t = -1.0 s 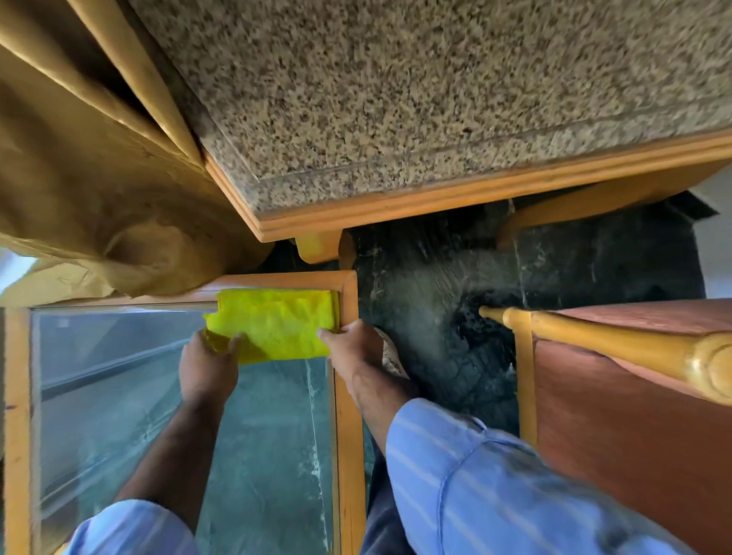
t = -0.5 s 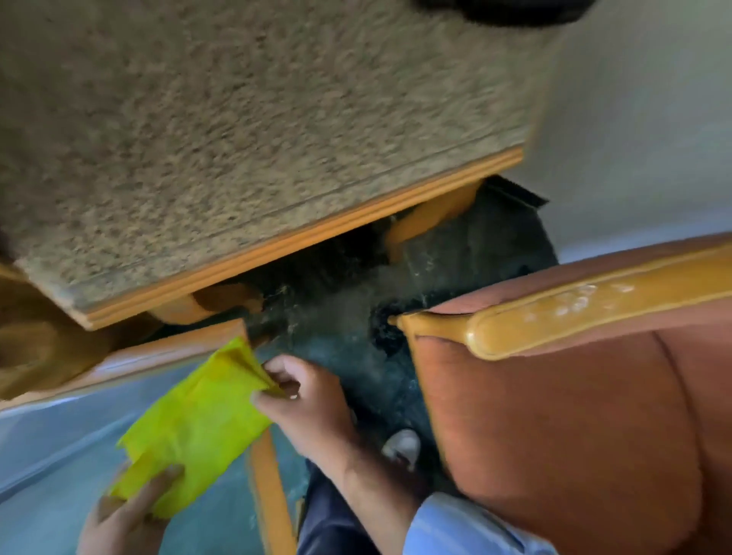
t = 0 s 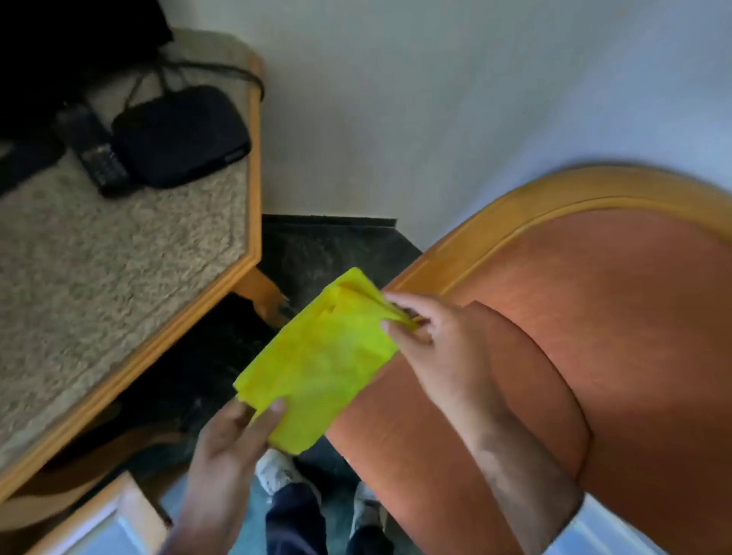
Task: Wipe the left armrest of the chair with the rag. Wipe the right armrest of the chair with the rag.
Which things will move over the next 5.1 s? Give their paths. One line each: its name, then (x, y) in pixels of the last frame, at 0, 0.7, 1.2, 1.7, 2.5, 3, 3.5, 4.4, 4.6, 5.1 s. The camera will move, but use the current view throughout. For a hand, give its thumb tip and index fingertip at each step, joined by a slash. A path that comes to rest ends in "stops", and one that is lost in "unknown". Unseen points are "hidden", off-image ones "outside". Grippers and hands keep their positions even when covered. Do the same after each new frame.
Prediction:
yellow folded rag: (320, 358) (393, 302) (412, 277) (286, 394) (411, 307) (447, 305) outside outside outside outside
left hand: (304, 384)/(298, 365) (397, 358)/(403, 313) (430, 322)/(435, 276) (302, 450)/(306, 396) (421, 266)/(396, 223) unknown
right hand: (389, 320)/(386, 292) (447, 249)/(461, 218) (457, 217)/(454, 199) (458, 217)/(454, 197) (446, 301)/(473, 296) (453, 370)/(457, 374) outside outside outside outside

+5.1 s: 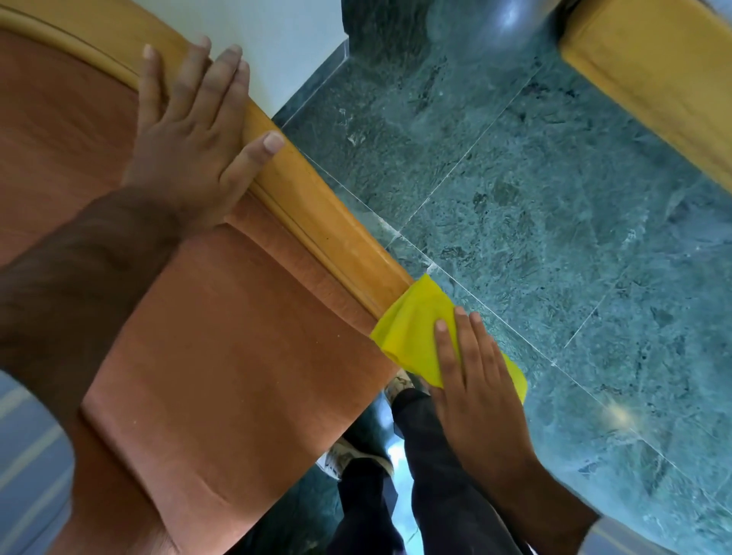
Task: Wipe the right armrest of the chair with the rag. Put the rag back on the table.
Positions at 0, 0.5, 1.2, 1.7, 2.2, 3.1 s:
yellow folded rag: (444, 346) (350, 237) (364, 247) outside outside outside
left hand: (273, 134)/(234, 60) (280, 142)/(235, 64) (323, 233)/(290, 226) outside outside outside
right hand: (434, 374)/(450, 324) (308, 249)/(341, 199) (389, 253)/(407, 252) outside outside outside

